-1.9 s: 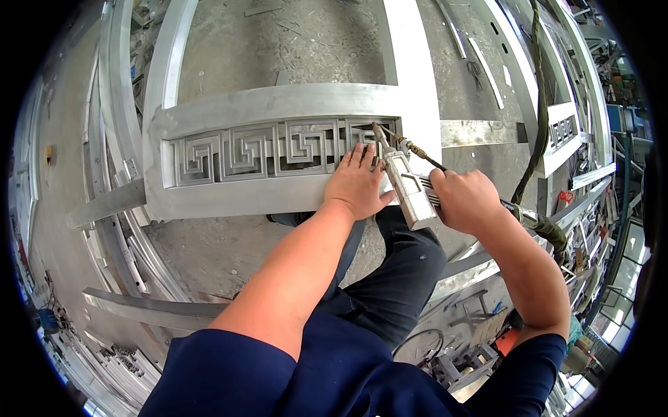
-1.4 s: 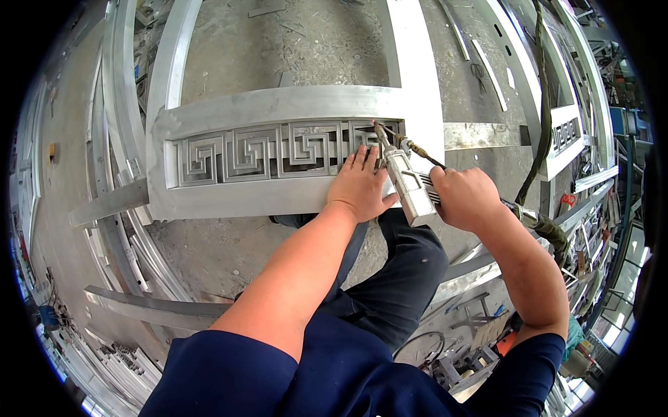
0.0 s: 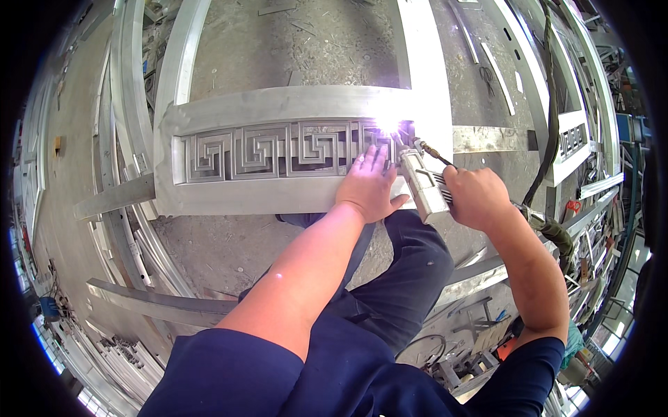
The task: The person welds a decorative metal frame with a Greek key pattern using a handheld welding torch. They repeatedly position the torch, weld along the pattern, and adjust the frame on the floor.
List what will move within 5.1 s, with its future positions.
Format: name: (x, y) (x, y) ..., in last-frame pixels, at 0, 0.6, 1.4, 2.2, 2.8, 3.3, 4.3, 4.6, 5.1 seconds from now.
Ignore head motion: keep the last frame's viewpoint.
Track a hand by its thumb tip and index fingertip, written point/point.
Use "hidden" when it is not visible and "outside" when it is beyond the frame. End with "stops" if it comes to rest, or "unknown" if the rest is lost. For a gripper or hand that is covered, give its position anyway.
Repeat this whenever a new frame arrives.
silver handheld welding torch: (422, 182) (425, 182) (416, 220) (356, 192) (351, 182) (353, 180) (347, 188) (349, 184) (350, 182)
left hand: (401, 196)/(391, 162) (402, 195)/(389, 162) (346, 180)/(323, 143) (338, 184)/(325, 147) (341, 185)/(324, 149) (344, 184)/(324, 147) (338, 184)/(322, 157) stops
right hand: (458, 200)/(459, 185) (461, 201)/(464, 188) (447, 249)/(455, 233) (389, 212)/(394, 193) (383, 201)/(387, 184) (384, 199)/(390, 182) (380, 205)/(385, 188) (382, 201)/(386, 185) (383, 199)/(387, 185)

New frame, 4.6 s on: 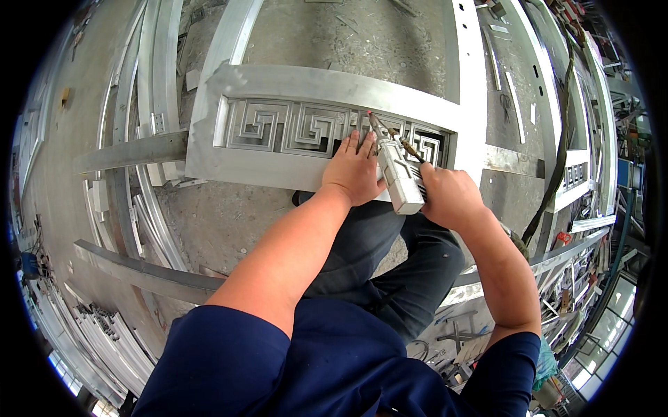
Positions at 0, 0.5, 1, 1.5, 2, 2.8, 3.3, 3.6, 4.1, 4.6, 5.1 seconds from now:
silver handheld welding torch: (399, 177) (400, 175) (400, 175) (407, 175) (411, 186) (376, 190) (345, 170) (336, 178) (357, 175) (356, 169) (390, 146)
left hand: (381, 177)/(368, 145) (380, 178)/(368, 145) (381, 179)/(370, 143) (387, 176)/(370, 136) (387, 177)/(371, 139) (357, 170)/(337, 136) (348, 173)/(335, 146) (346, 177)/(339, 151) (352, 176)/(332, 144) (358, 176)/(337, 144) (361, 174)/(338, 140)
right hand: (426, 197)/(433, 183) (427, 195)/(433, 184) (427, 193)/(433, 181) (436, 197)/(438, 181) (437, 209)/(443, 195) (410, 216)/(417, 198) (381, 195)/(385, 176) (378, 199)/(379, 180) (392, 202)/(396, 184) (390, 194)/(391, 174) (404, 179)/(417, 159)

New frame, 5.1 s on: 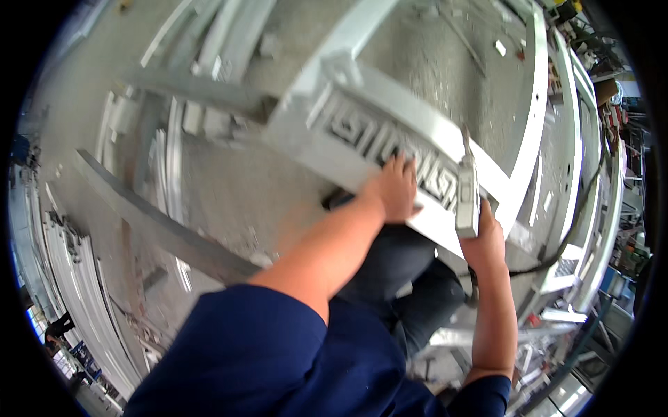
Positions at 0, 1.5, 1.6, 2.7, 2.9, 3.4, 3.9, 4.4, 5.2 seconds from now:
silver handheld welding torch: (469, 198) (478, 165) (478, 165) (478, 165) (478, 165) (478, 165) (481, 169) (429, 200) (425, 194)
left hand: (419, 207)/(411, 170) (414, 196)/(411, 162) (416, 193)/(412, 164) (413, 194)/(415, 169) (413, 196)/(415, 175) (419, 201)/(416, 175) (423, 204)/(418, 178) (415, 200)/(411, 179) (413, 202)/(418, 177)
right hand: (461, 226)/(476, 215) (418, 212)/(429, 191) (414, 210)/(424, 187) (405, 207)/(417, 188) (408, 206)/(424, 182) (457, 198)/(468, 186) (470, 195)/(490, 175) (439, 231)/(448, 216) (434, 222)/(445, 210)

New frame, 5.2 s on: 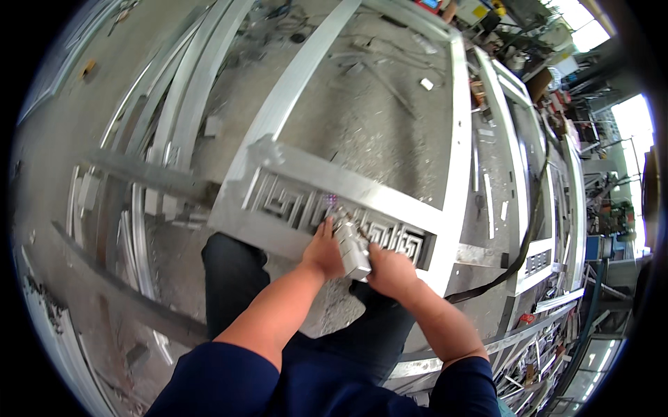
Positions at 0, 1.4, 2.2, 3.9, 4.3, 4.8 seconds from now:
silver handheld welding torch: (352, 249) (365, 260) (449, 210) (358, 243) (362, 245) (366, 247)
left hand: (349, 256)/(350, 232) (349, 259)/(338, 241) unknown
right hand: (369, 270)/(376, 257) (376, 283)/(383, 267) (440, 230)/(453, 224) (374, 266)/(381, 251) (377, 267)/(382, 253) (379, 268)/(386, 255)

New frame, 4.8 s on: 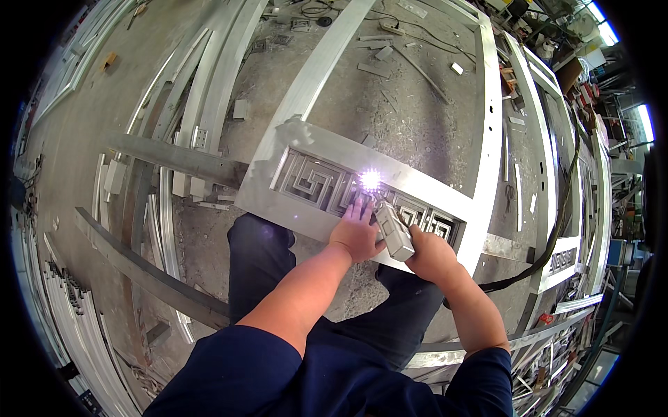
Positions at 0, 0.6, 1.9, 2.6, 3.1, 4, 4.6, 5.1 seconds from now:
silver handheld welding torch: (395, 231) (495, 191) (482, 193) stops
left hand: (381, 243)/(372, 221) (385, 241)/(378, 218) (387, 240)/(381, 216) (381, 238)/(372, 213) (318, 202)/(308, 178) (339, 183)/(348, 139) (364, 140)/(337, 141) (360, 139)/(337, 140)
right hand: (406, 253)/(414, 240) (481, 207)/(498, 204) (469, 218)/(486, 204) (407, 242)/(409, 242) (407, 243)/(407, 244) (404, 247)/(405, 244) (404, 253)/(407, 247) (464, 222)/(480, 213)

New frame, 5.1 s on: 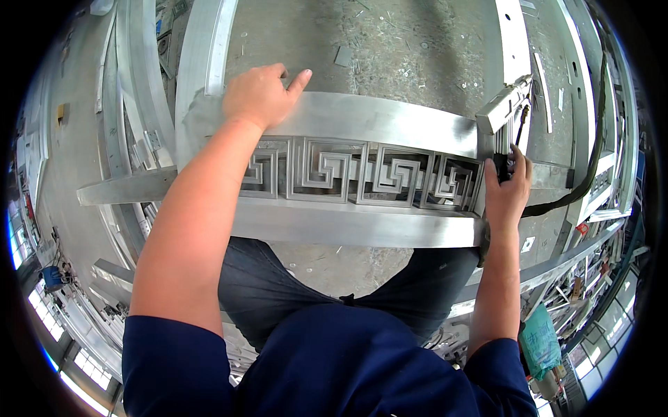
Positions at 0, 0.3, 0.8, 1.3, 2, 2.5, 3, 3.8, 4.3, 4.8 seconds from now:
silver handheld welding torch: (504, 114) (504, 114) (504, 114) (504, 114) (504, 114) (506, 116) (591, 143) (398, 157) (388, 173) (383, 177)
right hand: (491, 163)/(513, 147) (495, 147)/(515, 132) (451, 202)/(457, 204) (447, 201)/(450, 199) (372, 214)/(379, 188) (499, 153)/(520, 135) (566, 163)/(573, 149) (419, 203)/(411, 168) (412, 213)/(404, 165) (408, 212)/(404, 168)

